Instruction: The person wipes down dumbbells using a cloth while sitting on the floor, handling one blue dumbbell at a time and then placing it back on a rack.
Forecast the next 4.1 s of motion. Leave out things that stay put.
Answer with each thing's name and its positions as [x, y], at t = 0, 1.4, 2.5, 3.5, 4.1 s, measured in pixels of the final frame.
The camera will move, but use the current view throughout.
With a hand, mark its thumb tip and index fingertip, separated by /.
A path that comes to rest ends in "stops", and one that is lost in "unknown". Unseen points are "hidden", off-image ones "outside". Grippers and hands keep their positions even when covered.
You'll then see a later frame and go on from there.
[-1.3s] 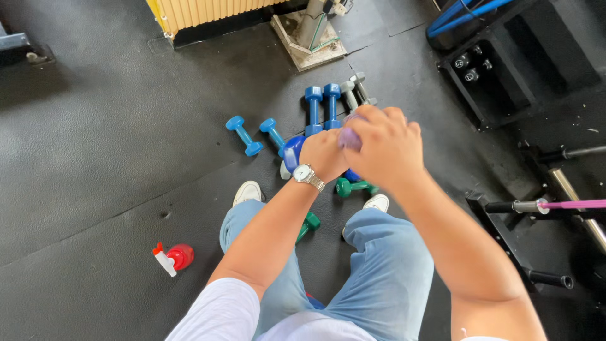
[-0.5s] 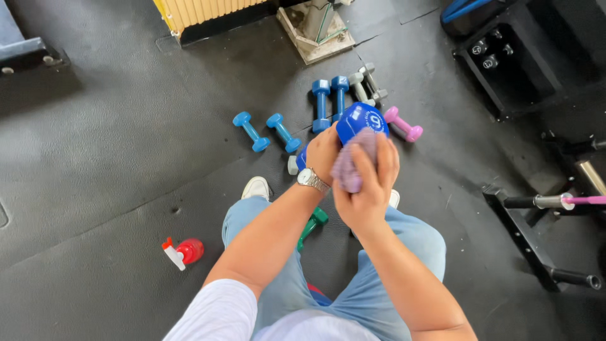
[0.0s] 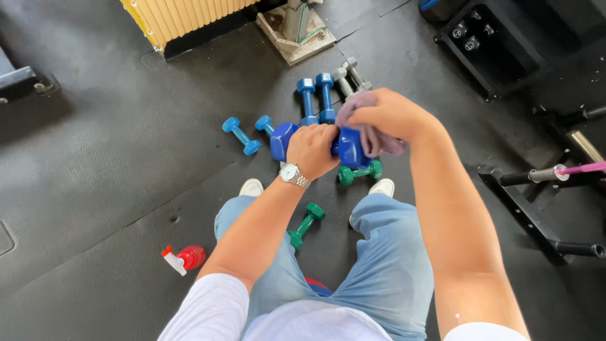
large royal blue dumbbell: [319, 145] [309, 124] [292, 123] [324, 136] [320, 127]
purple cloth: [371, 121] [386, 48] [362, 83] [327, 109] [369, 79]
left hand: [340, 157]/[337, 141] [328, 123]/[320, 123] [304, 113]/[301, 114] [343, 129]/[334, 126] [333, 132]/[325, 124]
right hand: [353, 123]/[345, 124] [395, 41]/[394, 30] [358, 97]/[362, 68] [326, 126]/[316, 114] [367, 82]/[370, 68]

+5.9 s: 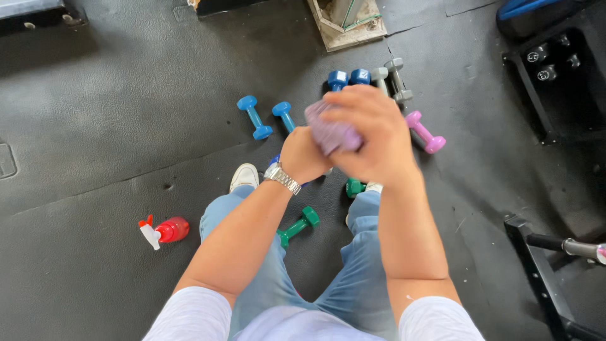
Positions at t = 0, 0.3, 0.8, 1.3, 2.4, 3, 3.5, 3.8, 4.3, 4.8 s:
large royal blue dumbbell: [311, 152] [318, 144] [323, 154] [313, 123] [330, 153] [317, 143] [330, 150] [328, 142] [309, 126] [290, 116]
purple cloth: [332, 128] [370, 111] [367, 114] [355, 128] [379, 193] [341, 147] [368, 141] [391, 120] [351, 143] [376, 157]
left hand: [338, 150]/[323, 153] [339, 156]/[326, 149] [347, 165]/[335, 154] [331, 135]/[317, 121] [359, 167]/[347, 146] [342, 141]/[338, 145] [360, 159]/[350, 150] [350, 147]/[342, 142] [322, 132]/[315, 126] [306, 120]/[301, 125]
right hand: [334, 146]/[319, 122] [359, 114]/[357, 105] [358, 124]/[337, 118] [360, 109]/[350, 112] [384, 154]/[368, 150] [351, 159]/[341, 143] [373, 161]/[371, 137] [360, 133]/[351, 133] [342, 142]/[372, 132] [368, 174]/[384, 148]

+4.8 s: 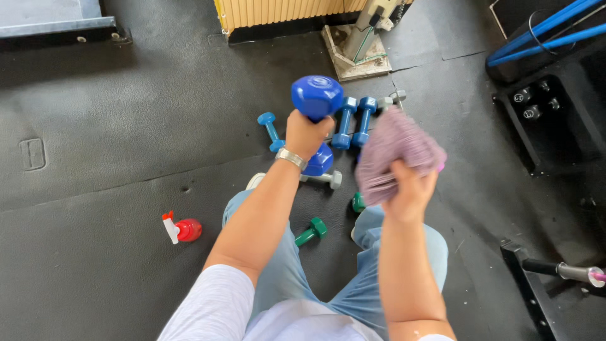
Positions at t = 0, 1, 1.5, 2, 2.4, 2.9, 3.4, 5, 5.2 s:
large royal blue dumbbell: [316, 123] [316, 119] [317, 120] [319, 125] [320, 131] [325, 138] [312, 128] [319, 114] [318, 118]
purple cloth: [396, 153] [360, 144] [380, 145] [366, 157] [371, 156] [380, 162] [362, 156] [403, 149] [423, 148]
left hand: [330, 128]/[325, 131] [317, 104]/[313, 105] [318, 107]/[315, 108] [321, 112]/[319, 111] [325, 123]/[324, 119] [325, 131]/[328, 126] [306, 114]/[309, 112] [328, 108]/[317, 108] [324, 106]/[315, 108]
right hand: [389, 169]/[403, 146] [363, 158]/[364, 141] [382, 149]/[379, 140] [366, 170]/[366, 153] [376, 166]/[371, 152] [374, 174]/[367, 148] [362, 171]/[357, 155] [383, 155]/[384, 170] [419, 157]/[421, 144]

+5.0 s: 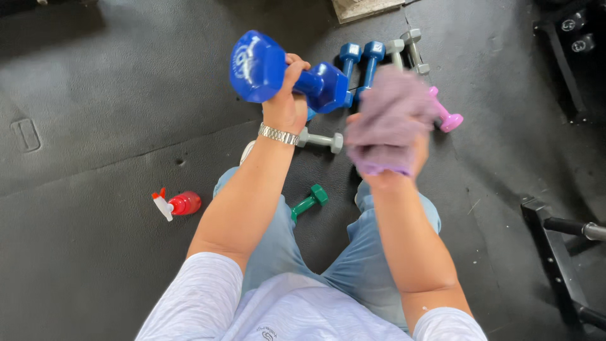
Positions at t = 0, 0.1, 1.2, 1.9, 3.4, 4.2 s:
large royal blue dumbbell: [294, 79] [295, 82] [287, 84] [290, 90] [299, 93] [292, 87]
purple cloth: [390, 121] [420, 114] [325, 115] [334, 115] [363, 101] [349, 113]
left hand: [303, 70]/[291, 71] [300, 67]/[290, 71] [281, 69]/[280, 73] [277, 72]/[286, 85] [292, 70]/[295, 84] [287, 68]/[286, 75]
right hand: [364, 131]/[368, 148] [415, 126]/[419, 109] [337, 130]/[323, 122] [330, 129]/[337, 107] [353, 118]/[356, 95] [347, 111]/[343, 97]

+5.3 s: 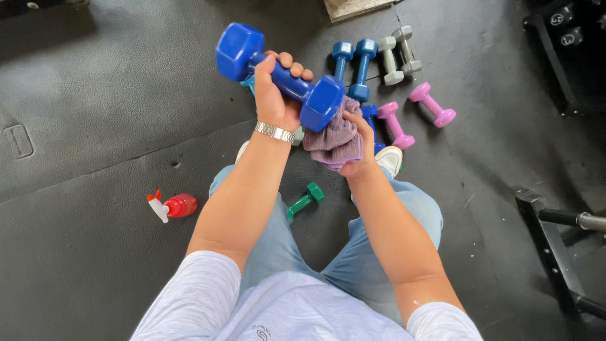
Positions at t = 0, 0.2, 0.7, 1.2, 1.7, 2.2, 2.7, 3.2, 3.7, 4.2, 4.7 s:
large royal blue dumbbell: [281, 78] [277, 71] [285, 80] [283, 80] [274, 86] [289, 96] [278, 75] [304, 105] [321, 108] [319, 110] [330, 113]
purple cloth: [336, 137] [334, 147] [351, 91] [313, 138] [327, 116] [356, 127] [330, 149] [346, 111] [348, 107] [332, 115] [308, 102]
left hand: [277, 61]/[274, 63] [271, 55]/[263, 57] [288, 65]/[281, 62] [286, 68]/[280, 65] [279, 74]/[274, 71] [288, 80]/[287, 80] [275, 61]/[268, 62] [320, 91]/[315, 93] [325, 107]/[327, 88] [322, 98]/[328, 85] [370, 118]/[332, 93]
right hand: [344, 117]/[325, 112] [316, 154]/[329, 148] [353, 99]/[351, 86] [319, 147]/[308, 140] [335, 130]/[322, 120] [353, 117]/[347, 106] [345, 132]/[306, 128] [353, 113]/[356, 89] [352, 121]/[368, 95] [345, 113]/[353, 96] [348, 96]/[344, 98]

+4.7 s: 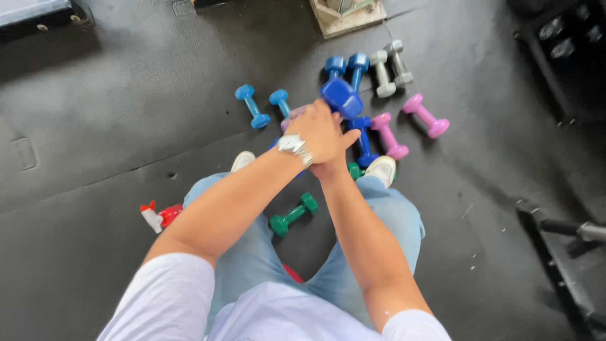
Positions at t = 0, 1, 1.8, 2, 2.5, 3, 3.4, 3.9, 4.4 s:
large royal blue dumbbell: [317, 128] [438, 138] [401, 133] [397, 135] [417, 128] [389, 131] [392, 130] [395, 134] [404, 131]
purple cloth: [295, 117] [423, 127] [388, 123] [389, 126] [403, 114] [383, 122] [383, 118] [387, 123] [394, 120]
left hand: [356, 133]/[319, 109] [387, 191]/[385, 146] [366, 194]/[361, 150] [340, 159]/[363, 180] [367, 178]/[392, 162] [330, 159]/[357, 175] [355, 184]/[370, 164] [333, 156]/[368, 187] [361, 183]/[378, 164]
right hand: [334, 112]/[331, 114] [466, 146]/[440, 107] [433, 130]/[399, 100] [433, 131]/[398, 101] [445, 126]/[412, 99] [425, 125]/[396, 108] [425, 120]/[389, 105] [431, 126]/[393, 100] [442, 128]/[406, 104]

